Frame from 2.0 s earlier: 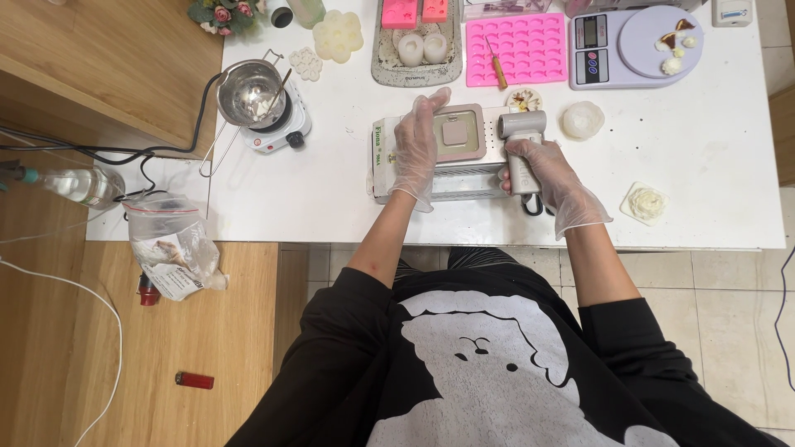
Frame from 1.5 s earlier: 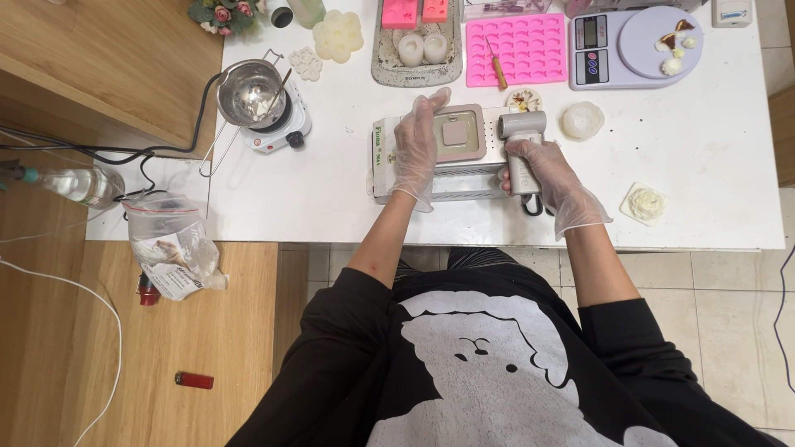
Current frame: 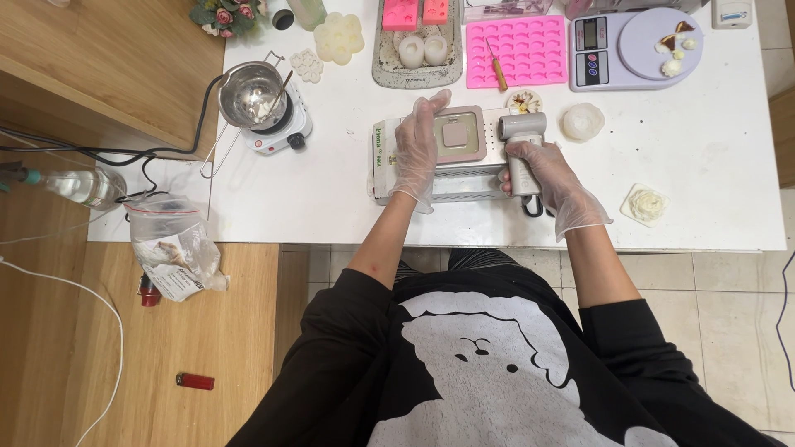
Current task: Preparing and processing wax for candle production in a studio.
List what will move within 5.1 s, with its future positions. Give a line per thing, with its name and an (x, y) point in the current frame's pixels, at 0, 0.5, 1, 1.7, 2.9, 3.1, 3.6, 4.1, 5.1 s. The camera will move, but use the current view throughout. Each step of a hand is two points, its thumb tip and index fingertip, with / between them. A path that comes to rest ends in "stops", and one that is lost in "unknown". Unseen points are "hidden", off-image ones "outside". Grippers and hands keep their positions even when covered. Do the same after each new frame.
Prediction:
grey handheld blower fan: (523, 148) (523, 148) (522, 148) (526, 148) (487, 182) (493, 181) (478, 182) (463, 177) (465, 177)
right hand: (507, 148)/(508, 153) (508, 148)/(508, 153) (507, 148)/(508, 153) (510, 149)/(515, 149) (478, 199)/(484, 176) (483, 199)/(491, 175) (471, 201)/(477, 177) (457, 199)/(461, 177) (458, 198)/(466, 176)

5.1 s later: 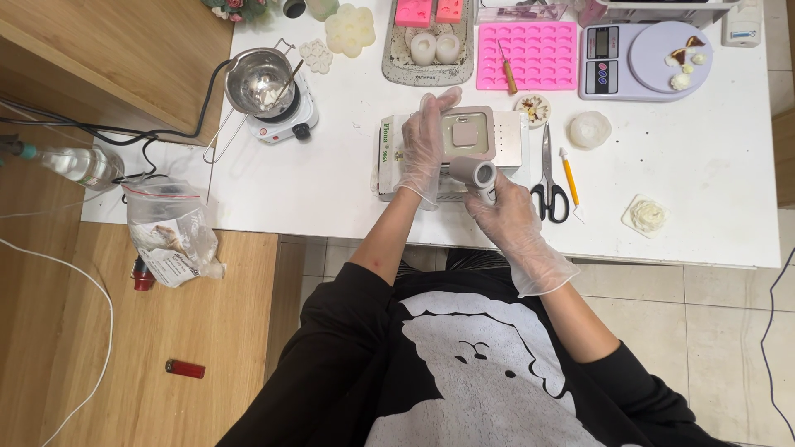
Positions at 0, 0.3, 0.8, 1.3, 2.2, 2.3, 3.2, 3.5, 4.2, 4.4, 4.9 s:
grey handheld blower fan: (476, 176) (486, 178) (528, 171) (514, 184) (522, 169) (514, 175) (477, 187) (481, 190) (529, 173) stops
right hand: (468, 197)/(477, 175) (474, 199)/(478, 175) (515, 190)/(529, 168) (506, 205)/(515, 187) (509, 188)/(524, 169) (506, 196)/(519, 174) (464, 201)/(477, 177) (469, 203)/(479, 179) (514, 184)/(526, 170) stops

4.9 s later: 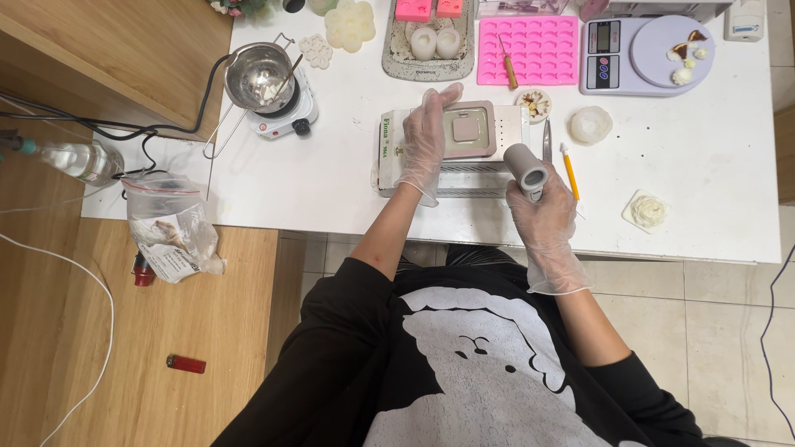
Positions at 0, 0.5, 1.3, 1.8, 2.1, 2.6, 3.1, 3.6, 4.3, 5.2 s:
grey handheld blower fan: (527, 171) (526, 166) (524, 170) (549, 166) (482, 188) (478, 188) (475, 189) (493, 182) (508, 181) (470, 195)
right hand: (511, 184)/(524, 168) (511, 179)/(522, 165) (509, 182)/(521, 167) (531, 175)/(547, 156) (477, 204)/(490, 175) (471, 207)/(488, 175) (469, 209)/(482, 178) (480, 191)/(495, 170) (496, 195)/(510, 173) (468, 213)/(475, 183)

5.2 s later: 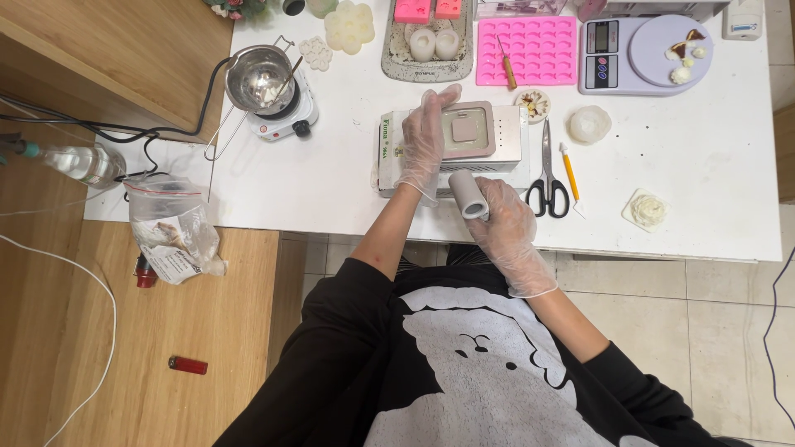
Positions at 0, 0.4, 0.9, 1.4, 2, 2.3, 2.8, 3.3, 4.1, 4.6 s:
grey handheld blower fan: (470, 196) (473, 197) (498, 194) (498, 196) (502, 194) (492, 195) (487, 197) (464, 201) (512, 192) (490, 201)
left hand: (431, 93)/(454, 92) (432, 93)/(454, 93) (433, 95)/(454, 94) (433, 94)/(455, 93) (433, 95)/(455, 94) (433, 95)/(455, 94) (432, 97)/(454, 95) (432, 96)/(454, 96) (407, 88)/(432, 77) (294, 216)/(307, 202)
right hand: (468, 214)/(475, 183) (471, 212)/(479, 182) (494, 209)/(505, 180) (501, 206)/(508, 180) (501, 206)/(511, 181) (493, 211)/(501, 181) (490, 210)/(496, 182) (469, 217)/(471, 183) (512, 205)/(521, 179) (489, 209)/(495, 183)

